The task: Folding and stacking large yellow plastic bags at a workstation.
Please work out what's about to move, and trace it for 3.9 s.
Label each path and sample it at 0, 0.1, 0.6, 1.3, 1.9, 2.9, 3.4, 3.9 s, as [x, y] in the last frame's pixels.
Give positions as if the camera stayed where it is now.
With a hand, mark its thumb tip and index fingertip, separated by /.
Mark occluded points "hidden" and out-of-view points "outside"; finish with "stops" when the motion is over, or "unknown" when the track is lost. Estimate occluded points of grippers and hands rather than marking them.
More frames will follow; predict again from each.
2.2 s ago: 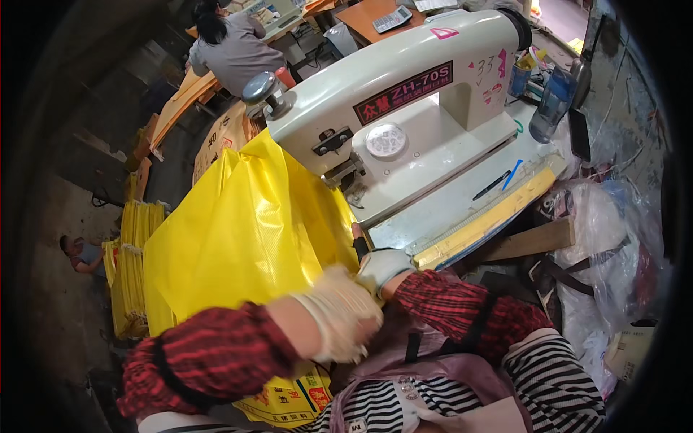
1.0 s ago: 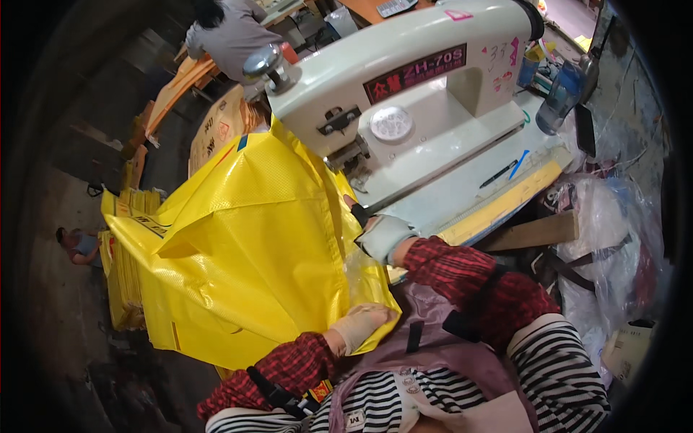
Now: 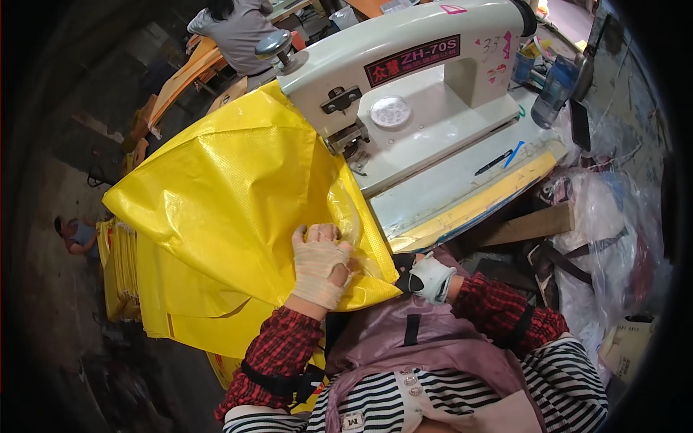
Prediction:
yellow printed plastic bag: [249, 200] [253, 199] [250, 207] [252, 196] [211, 167] [189, 226] [190, 271] [232, 252]
left hand: [349, 263]/[343, 253] [351, 258]/[345, 249] [371, 243]/[372, 253] [404, 313]/[394, 304] [327, 197]/[318, 193] [189, 305]/[215, 292] [172, 339]/[172, 333] [216, 335]/[222, 335]
right hand: [399, 281]/[394, 280] [402, 282]/[399, 280] [392, 288]/[385, 269] [387, 269]/[385, 266] [380, 208]/[379, 212] [368, 175]/[364, 159] [390, 146]/[387, 151] [372, 255]/[362, 243]

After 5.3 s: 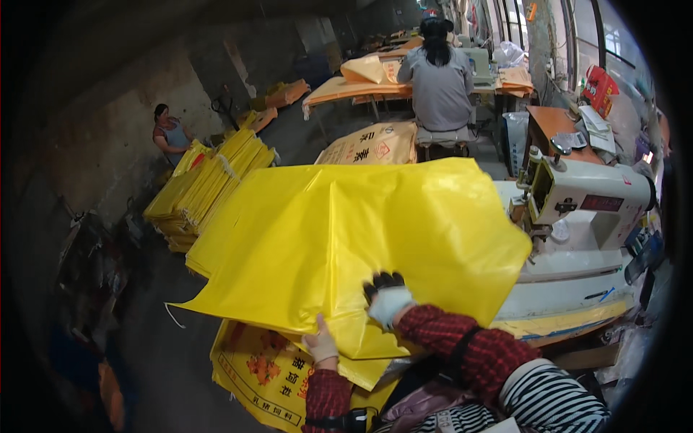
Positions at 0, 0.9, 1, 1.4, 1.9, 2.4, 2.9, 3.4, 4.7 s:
yellow printed plastic bag: [352, 244] [361, 244] [364, 245] [363, 248] [394, 254] [403, 272] [408, 255] [383, 260] [339, 273]
left hand: [315, 326]/[312, 321] [313, 282]/[317, 281] [313, 281]/[319, 278] [309, 271]/[316, 267] [279, 284]/[292, 279] [284, 316]/[291, 308] [278, 309]/[284, 303] [257, 297]/[258, 290] [252, 131]/[258, 132]
right hand: [364, 308]/[362, 284] [371, 321]/[369, 295] [370, 319]/[368, 295] [376, 322]/[372, 299] [493, 318]/[493, 304] [503, 313]/[504, 294] [512, 288]/[514, 240] [484, 289]/[477, 267] [582, 276]/[556, 235]

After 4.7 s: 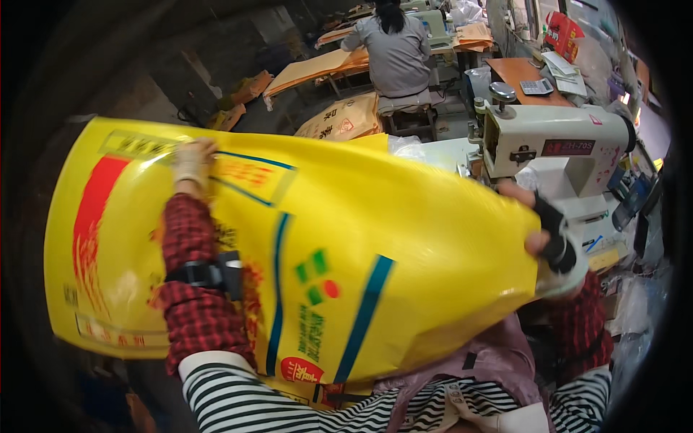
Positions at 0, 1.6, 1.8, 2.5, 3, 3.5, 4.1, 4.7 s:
yellow printed plastic bag: [287, 254] [256, 333] [248, 363] [266, 385] [247, 366] [268, 361] [258, 352] [258, 352]
yellow printed plastic bag: [341, 337] [341, 337] [341, 337] [341, 337] [341, 337] [341, 337] [341, 337] [277, 268]
left hand: [208, 137]/[213, 137] [285, 430]/[284, 426] outside [277, 414]/[280, 411] [249, 427]/[250, 427] [325, 424]/[331, 424] [271, 340]/[273, 346] [330, 332]/[336, 334]
right hand: [535, 237]/[505, 190] [417, 307]/[418, 316] [372, 348]/[386, 349] [414, 327]/[414, 317] [420, 328]/[420, 323] [410, 319]/[412, 312] [411, 336]/[412, 329] [418, 316]/[416, 305]

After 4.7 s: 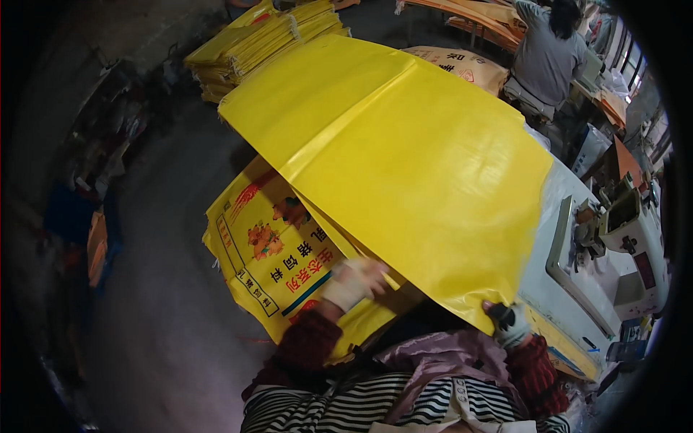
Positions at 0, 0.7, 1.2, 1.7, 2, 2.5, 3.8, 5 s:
yellow printed plastic bag: [390, 162] [426, 171] [424, 179] [433, 184] [432, 177] [432, 175] [467, 169] [462, 201]
left hand: [375, 264]/[377, 269] [315, 197]/[311, 203] [328, 188]/[328, 187] [357, 181]/[365, 184] [348, 182]/[356, 185] [379, 179]/[379, 175] [377, 87]/[386, 89] [475, 229]/[477, 197]
right hand: [482, 305]/[481, 292] [501, 351]/[502, 340] unknown

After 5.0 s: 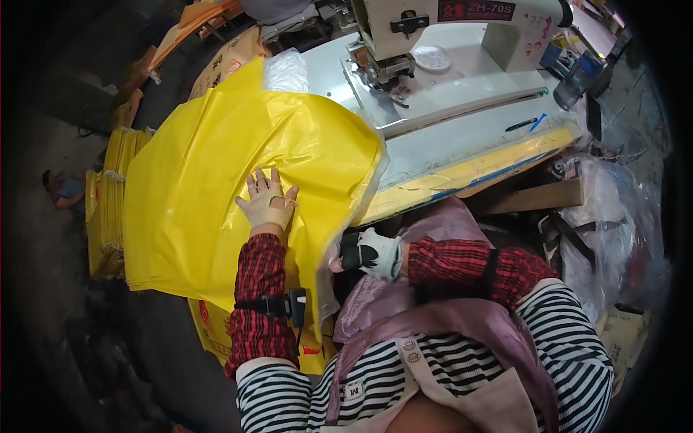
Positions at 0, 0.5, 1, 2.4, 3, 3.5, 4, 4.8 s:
yellow printed plastic bag: [254, 195] [260, 201] [257, 206] [259, 195] [248, 194] [233, 207] [235, 225] [206, 282]
left hand: [294, 191]/[272, 171] [337, 252]/[329, 245] [302, 258]/[303, 262] [225, 288]/[222, 293] [200, 292]/[201, 291] [230, 331]/[224, 334] [255, 251]/[234, 253] [197, 385]/[188, 365]
right hand: [349, 264]/[338, 267] [390, 261]/[373, 257] [364, 255]/[368, 261] [401, 160]/[403, 126] [364, 196]/[353, 185] [345, 94]/[341, 82] [383, 165]/[386, 148] [366, 189]/[358, 185]

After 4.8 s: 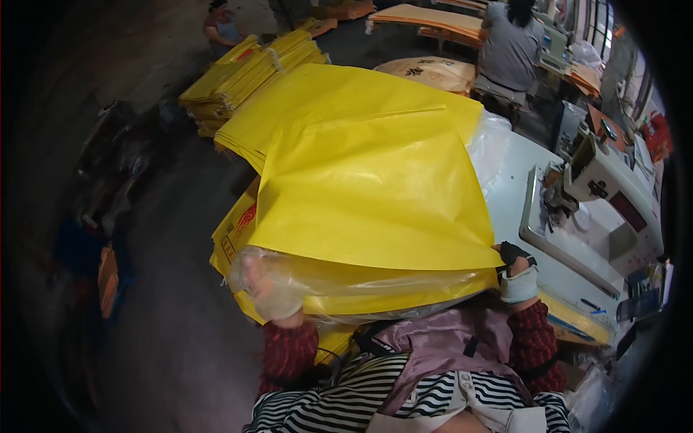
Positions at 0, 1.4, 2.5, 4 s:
yellow printed plastic bag: [363, 206] [450, 169] [472, 184] [495, 185]
left hand: [246, 263]/[263, 241] [532, 133]/[526, 130] [422, 316]/[411, 310] [499, 324]/[492, 318]
right hand: [500, 256]/[497, 250] [481, 312]/[480, 309] [514, 261]/[529, 231] [511, 261]/[529, 239]

